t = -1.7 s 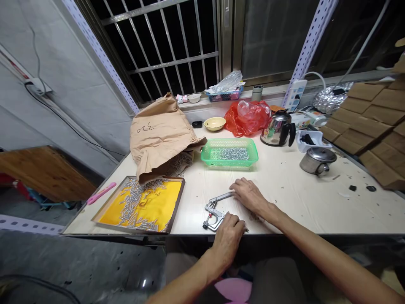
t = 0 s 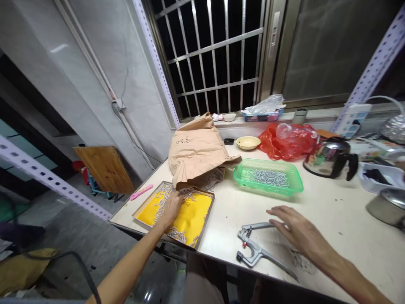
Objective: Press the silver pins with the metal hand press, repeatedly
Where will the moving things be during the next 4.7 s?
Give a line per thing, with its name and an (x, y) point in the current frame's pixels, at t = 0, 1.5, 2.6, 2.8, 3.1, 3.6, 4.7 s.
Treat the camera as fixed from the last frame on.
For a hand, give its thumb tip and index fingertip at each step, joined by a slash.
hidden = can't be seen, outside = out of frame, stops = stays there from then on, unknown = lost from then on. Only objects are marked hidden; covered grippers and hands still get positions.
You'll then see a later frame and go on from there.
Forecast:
metal hand press pliers: (259, 247) (261, 234) (261, 233) (267, 232) (275, 234) (273, 229) (256, 242)
left hand: (182, 201)/(183, 203) (260, 240)/(245, 245) (252, 235)/(241, 243) (263, 236)/(260, 223) (271, 240)/(275, 226) (276, 232)/(274, 232) (296, 283)/(302, 277)
right hand: (274, 217)/(268, 212) (281, 241)/(280, 246) (278, 242)/(280, 226) (277, 241)/(280, 228) (283, 246)/(283, 233) (278, 234)/(280, 232) (247, 241)/(248, 244)

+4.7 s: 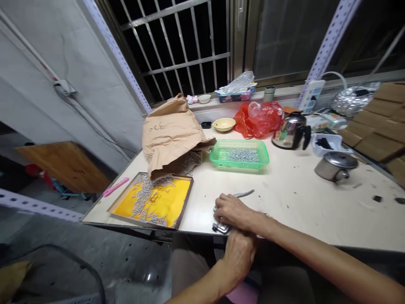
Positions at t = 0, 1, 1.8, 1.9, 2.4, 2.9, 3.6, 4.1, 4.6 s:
metal hand press pliers: (228, 215) (230, 217) (230, 213) (231, 212) (230, 213) (230, 213) (238, 214) (245, 214) (243, 213)
left hand: (259, 240)/(264, 234) (166, 211)/(166, 216) (222, 213)/(216, 219) (221, 214)/(216, 219) (226, 220)/(214, 226) (228, 219)/(214, 225) (234, 219)/(241, 202) (242, 219)/(249, 211) (242, 213)/(243, 211)
right hand: (221, 216)/(223, 218) (240, 189)/(236, 188) (242, 221)/(241, 221) (242, 221)/(241, 220) (242, 223)/(242, 222) (245, 225)/(241, 195) (246, 222)/(240, 197) (253, 224)/(254, 216) (249, 214)/(251, 214)

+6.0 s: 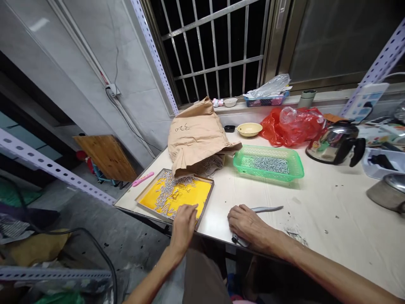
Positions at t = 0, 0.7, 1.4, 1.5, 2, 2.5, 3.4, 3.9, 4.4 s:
metal hand press pliers: (248, 228) (250, 228) (251, 224) (251, 223) (252, 223) (254, 224) (253, 223) (262, 222) (272, 225)
left hand: (195, 212)/(200, 208) (193, 210)/(194, 215) (238, 222)/(232, 226) (240, 224)/(234, 227) (241, 226)/(234, 229) (254, 232)/(236, 231) (249, 229)/(231, 229) (257, 229)/(261, 222) (265, 234)/(276, 219)
right hand: (233, 225)/(234, 228) (266, 209)/(262, 202) (266, 235)/(266, 237) (265, 235)/(266, 237) (267, 235)/(267, 237) (267, 236)/(268, 237) (265, 237)/(270, 211) (267, 236)/(270, 221) (281, 243)/(280, 223)

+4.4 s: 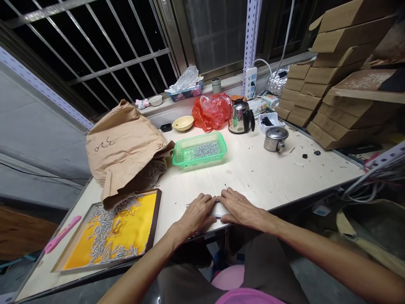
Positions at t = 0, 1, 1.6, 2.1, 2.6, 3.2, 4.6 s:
metal hand press pliers: (213, 209) (200, 216) (199, 219) (200, 226) (200, 226) (200, 222) (201, 216)
left hand: (213, 219)/(217, 202) (224, 224)/(230, 221) (225, 231)/(233, 226) (115, 250)/(122, 242) (111, 255)/(118, 254) (117, 254)/(120, 260) (191, 222)/(189, 227)
right hand: (225, 219)/(220, 204) (223, 198)/(222, 197) (190, 223)/(193, 225) (183, 191)/(182, 192) (206, 184)/(203, 174) (216, 220)/(215, 224) (218, 217)/(216, 222)

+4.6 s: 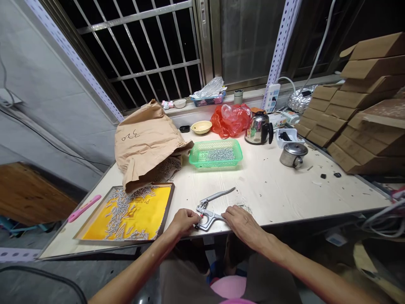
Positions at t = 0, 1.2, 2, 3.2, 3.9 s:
metal hand press pliers: (211, 214) (211, 214) (211, 215) (226, 212) (219, 206)
left hand: (201, 218)/(198, 222) (204, 224)/(197, 226) (204, 223)/(197, 227) (226, 217)/(226, 212) (225, 212)/(225, 205)
right hand: (228, 218)/(226, 222) (222, 225)/(217, 191) (222, 223)/(220, 205) (233, 218)/(233, 213) (227, 213)/(227, 202)

